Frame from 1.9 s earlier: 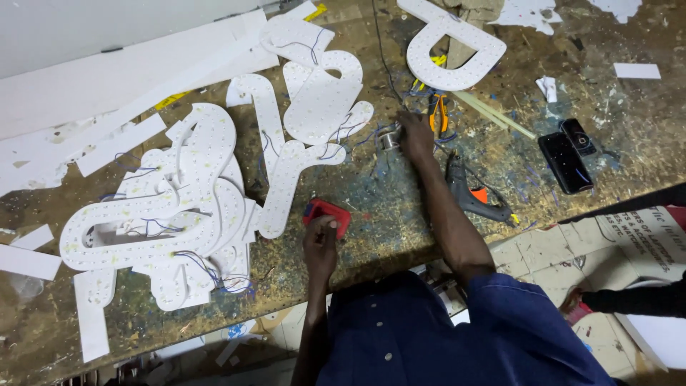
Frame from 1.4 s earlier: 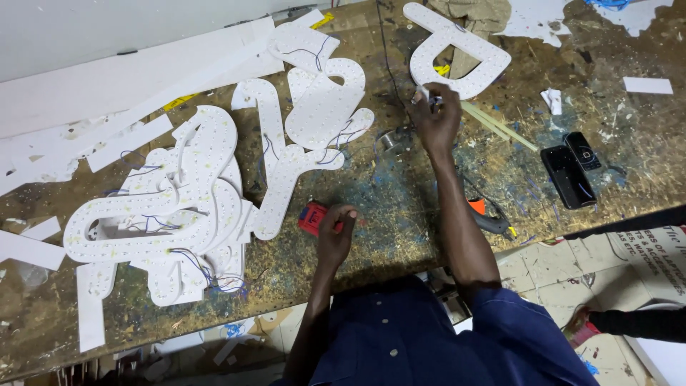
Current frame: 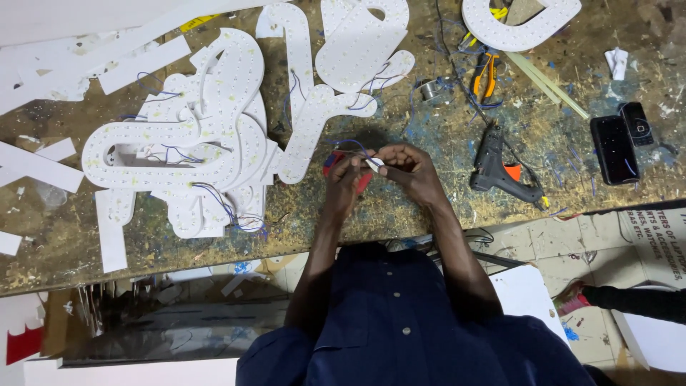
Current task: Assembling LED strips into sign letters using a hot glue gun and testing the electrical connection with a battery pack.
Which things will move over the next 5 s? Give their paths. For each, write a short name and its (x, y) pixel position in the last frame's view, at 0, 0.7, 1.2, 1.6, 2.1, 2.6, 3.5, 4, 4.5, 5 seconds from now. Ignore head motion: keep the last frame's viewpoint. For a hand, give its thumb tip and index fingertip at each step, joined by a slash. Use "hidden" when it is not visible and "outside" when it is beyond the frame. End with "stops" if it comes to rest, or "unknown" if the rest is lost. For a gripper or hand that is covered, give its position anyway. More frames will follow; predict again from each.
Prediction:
small white LED module with wires: (374, 164) (408, 187) (418, 180) (412, 182) (412, 167) (408, 174) (408, 177) (411, 175) stops
left hand: (357, 157)/(370, 148) (372, 154)/(385, 149) (362, 155)/(383, 144) (360, 156)/(382, 150) (358, 186)/(358, 169) (365, 182)/(368, 178) (364, 184)/(370, 184) (363, 180)/(368, 179) (352, 176)/(352, 168) (354, 170)/(358, 168)
right hand: (380, 167)/(379, 150) (409, 187)/(400, 180) (368, 186)/(368, 179) (361, 188)/(361, 183) (370, 188)/(366, 183) (368, 188)/(364, 182) (370, 189)/(366, 182) (372, 181)/(367, 177) (364, 175)/(362, 172) (363, 177)/(361, 173)

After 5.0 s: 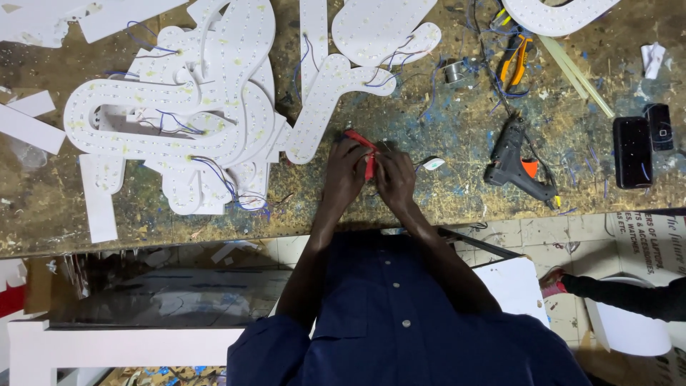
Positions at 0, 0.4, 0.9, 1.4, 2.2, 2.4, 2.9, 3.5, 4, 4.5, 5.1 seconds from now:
small white LED module with wires: (433, 164) (433, 164) (433, 163) (434, 163) (435, 162) (438, 164) (438, 161) (436, 159) (430, 151) stops
left hand: (369, 153)/(372, 150) (371, 150)/(372, 153) (370, 150)/(372, 151) (369, 149)/(369, 150) (367, 150)/(368, 147) (366, 150)/(369, 148) (369, 169)/(377, 162) (373, 184)/(370, 185) (363, 157)/(360, 162) (360, 158)/(357, 163) (358, 158)/(355, 160)
right hand: (376, 160)/(375, 156) (375, 161)/(374, 158) (373, 162)/(371, 158) (377, 161)/(373, 158) (379, 162)/(373, 158) (387, 173)/(384, 166) (372, 194)/(372, 189) (375, 186)/(372, 181) (374, 169)/(371, 164) (374, 171)/(369, 163) (373, 160)/(373, 150)

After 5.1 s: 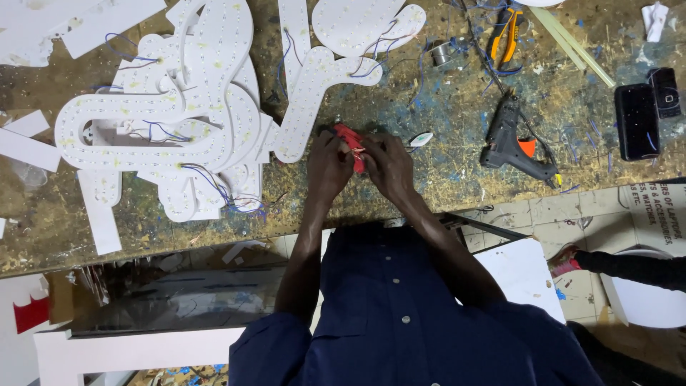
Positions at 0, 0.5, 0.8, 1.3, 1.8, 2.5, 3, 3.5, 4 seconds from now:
small white LED module with wires: (420, 139) (421, 141) (422, 141) (424, 147) (423, 147) (425, 147) (428, 150) (424, 152) (421, 154)

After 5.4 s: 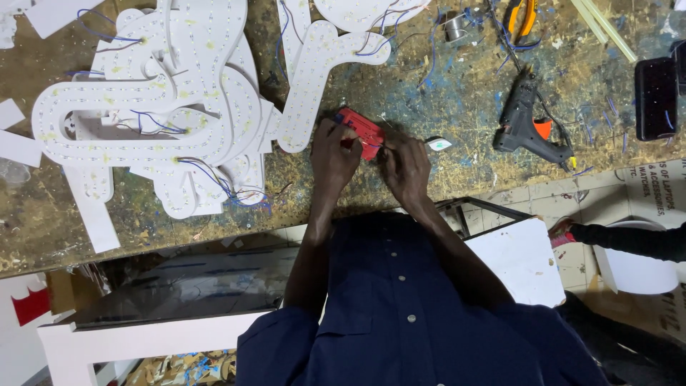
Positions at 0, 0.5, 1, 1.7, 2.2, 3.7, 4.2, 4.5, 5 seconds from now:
left hand: (358, 142)/(355, 141) (360, 144)/(355, 140) (358, 140)/(353, 139) (356, 138)/(355, 133) (366, 137)/(355, 134) (366, 141)/(369, 139) (366, 138)/(369, 140) (357, 139)/(369, 140) (360, 139)/(378, 141)
right hand: (386, 150)/(384, 144) (384, 143)/(384, 142) (377, 149)/(373, 149) (377, 150)/(369, 148) (378, 148)/(369, 148) (390, 159)/(385, 152) (379, 156)/(368, 150) stops

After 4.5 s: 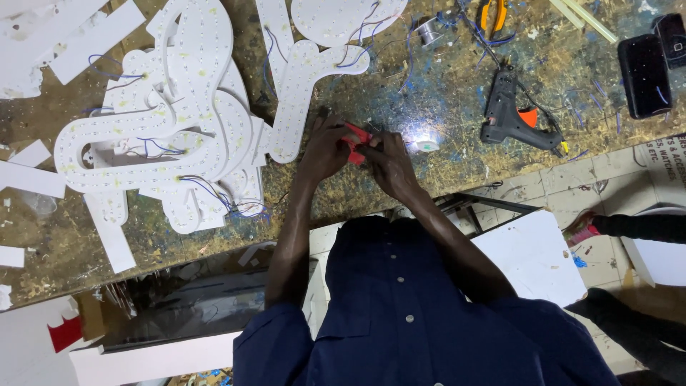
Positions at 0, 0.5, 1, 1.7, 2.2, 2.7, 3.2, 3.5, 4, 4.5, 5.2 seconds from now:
small white LED module with wires: (427, 146) (427, 146) (420, 143) (418, 146) (413, 143) (414, 145) (413, 144) (415, 143) (414, 144) (398, 145) (383, 145)
left hand: (344, 143)/(356, 143) (345, 142)/(361, 142) (343, 143)/(358, 143) (346, 147)/(356, 145) (345, 147)/(355, 144) (345, 150)/(356, 147) (345, 148)/(356, 144) (345, 147)/(356, 144) (346, 148)/(356, 144) (344, 144)/(357, 138) (347, 148)/(354, 127)
right hand: (370, 158)/(357, 151) (373, 160)/(357, 152) (428, 153)/(430, 142) (423, 150)/(421, 149) (417, 153)/(426, 125) (418, 151)/(416, 138) (416, 149)/(413, 145) (415, 147)/(416, 143) (414, 151)/(414, 142) (395, 153)/(393, 138) (381, 144)/(381, 140)

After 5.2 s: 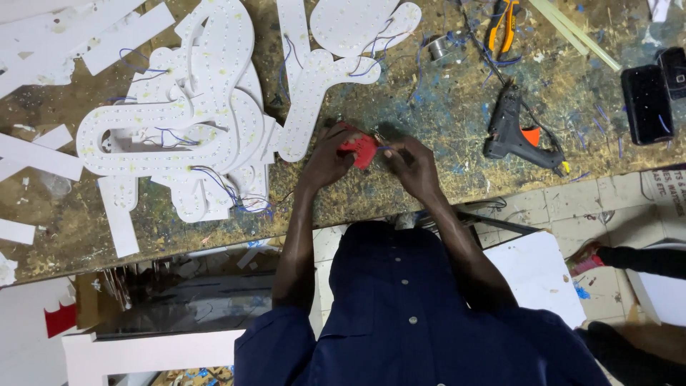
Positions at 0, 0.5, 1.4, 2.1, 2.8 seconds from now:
red battery pack: (359, 148) (336, 153) (331, 151) (348, 148) (339, 144)
small white LED module with wires: (388, 152) (333, 162) hidden hidden hidden
left hand: (354, 154)/(362, 134) (339, 166)/(338, 141) (276, 179)/(275, 168) (338, 147)/(344, 141) (326, 128)/(325, 113)
right hand: (386, 151)/(387, 148) (347, 148)/(348, 150) (248, 138)/(225, 122) (355, 127)/(348, 119) (336, 167)/(332, 116)

